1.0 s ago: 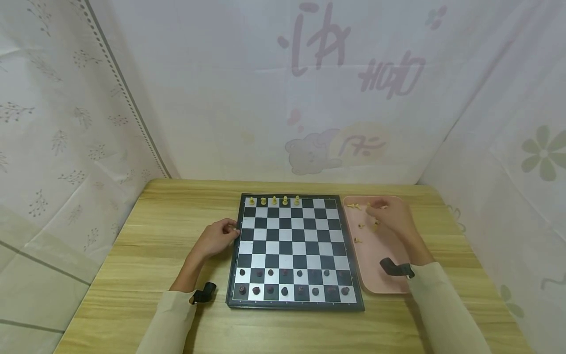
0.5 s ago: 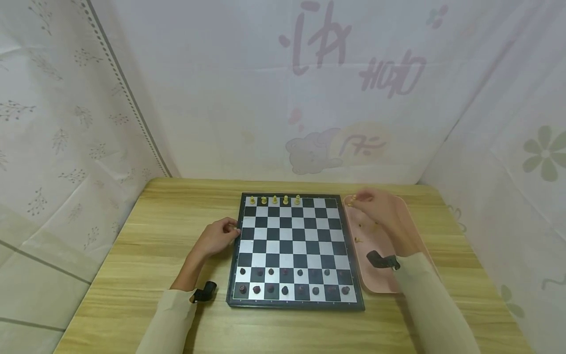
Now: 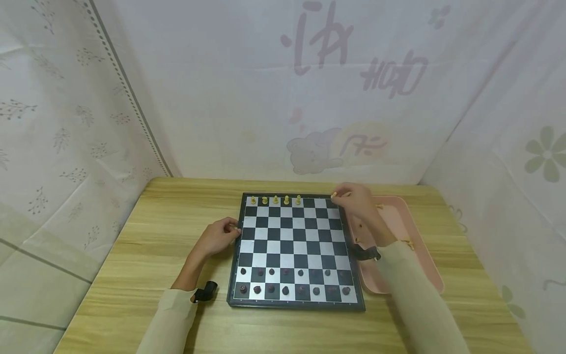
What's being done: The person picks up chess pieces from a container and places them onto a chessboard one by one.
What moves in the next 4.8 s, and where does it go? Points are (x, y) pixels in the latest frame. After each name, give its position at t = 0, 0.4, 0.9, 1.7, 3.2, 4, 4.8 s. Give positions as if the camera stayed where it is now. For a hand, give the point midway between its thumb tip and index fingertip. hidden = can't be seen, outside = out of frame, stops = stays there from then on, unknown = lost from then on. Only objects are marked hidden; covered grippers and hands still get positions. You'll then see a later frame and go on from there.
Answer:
yellow chess bishop: (334, 195) (320, 197) (312, 199) stops
right hand: (343, 196) (329, 198) (322, 202) (321, 203) (391, 220) (388, 229) (388, 219)

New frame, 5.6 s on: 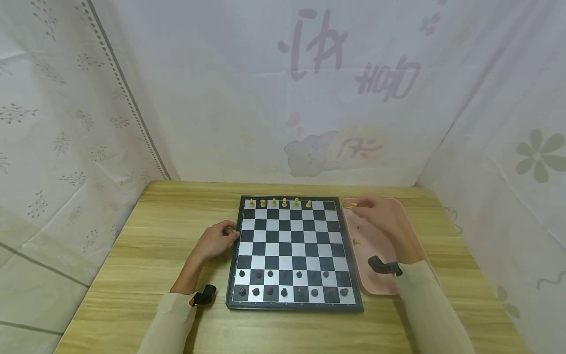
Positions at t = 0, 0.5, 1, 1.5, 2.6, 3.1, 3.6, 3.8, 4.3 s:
yellow chess knight: (353, 205) (331, 198) (320, 199) (319, 202) stops
right hand: (364, 206) (341, 198) (330, 201) (329, 203) (374, 201) (393, 207) (392, 208) (390, 207) (388, 208)

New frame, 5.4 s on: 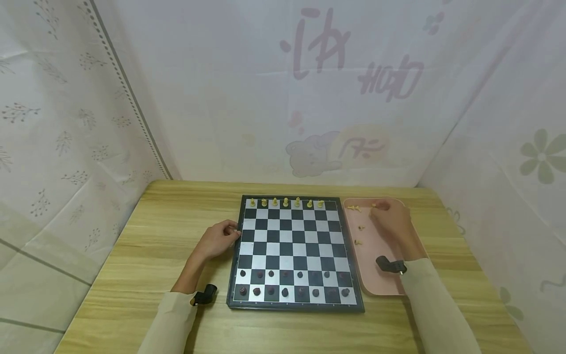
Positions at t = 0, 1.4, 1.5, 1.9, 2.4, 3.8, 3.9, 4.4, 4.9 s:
yellow chess rook: (374, 205) (351, 196) (349, 196) (339, 197) (332, 203) stops
right hand: (385, 209) (360, 199) (358, 199) (351, 198) (344, 202) (380, 214) (380, 219) (370, 243) (372, 237)

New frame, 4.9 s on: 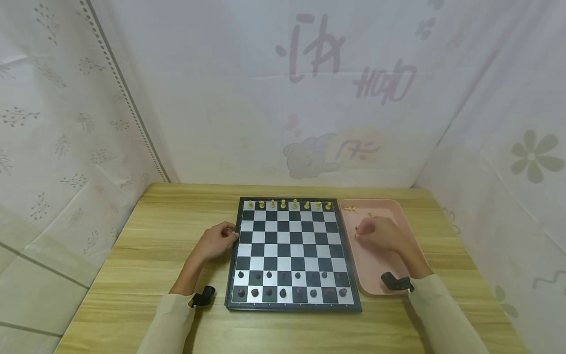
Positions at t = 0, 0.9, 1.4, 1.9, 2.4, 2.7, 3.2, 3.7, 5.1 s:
yellow chess pawn: (357, 236) (356, 232) (355, 226) (341, 215) (318, 208) (302, 207) (281, 208) (264, 209) (250, 214)
right hand: (369, 237) (366, 233) (366, 226) (351, 214) (327, 207) (312, 205) (291, 209) (274, 211) (260, 216)

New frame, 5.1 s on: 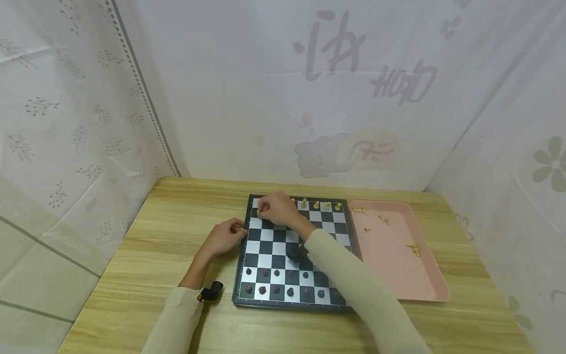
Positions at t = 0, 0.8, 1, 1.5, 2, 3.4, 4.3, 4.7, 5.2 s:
yellow chess pawn: (367, 229) (367, 229) (367, 229) (367, 229) (367, 229) (366, 227) (360, 216) (344, 210) (319, 207)
right hand: (269, 215) (293, 210) (310, 209) (356, 210) (381, 218) (379, 228) (370, 216) (356, 212) (329, 209)

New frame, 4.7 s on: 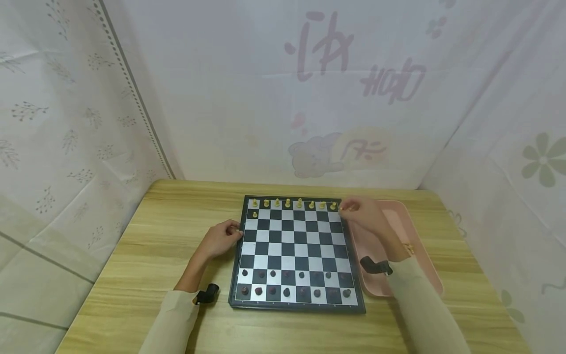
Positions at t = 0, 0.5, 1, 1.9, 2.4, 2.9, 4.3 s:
yellow chess pawn: (340, 209) (314, 207) (291, 208) (267, 213) stops
right hand: (351, 211) (324, 208) (302, 209) (276, 216) (274, 217) (275, 217) (359, 206)

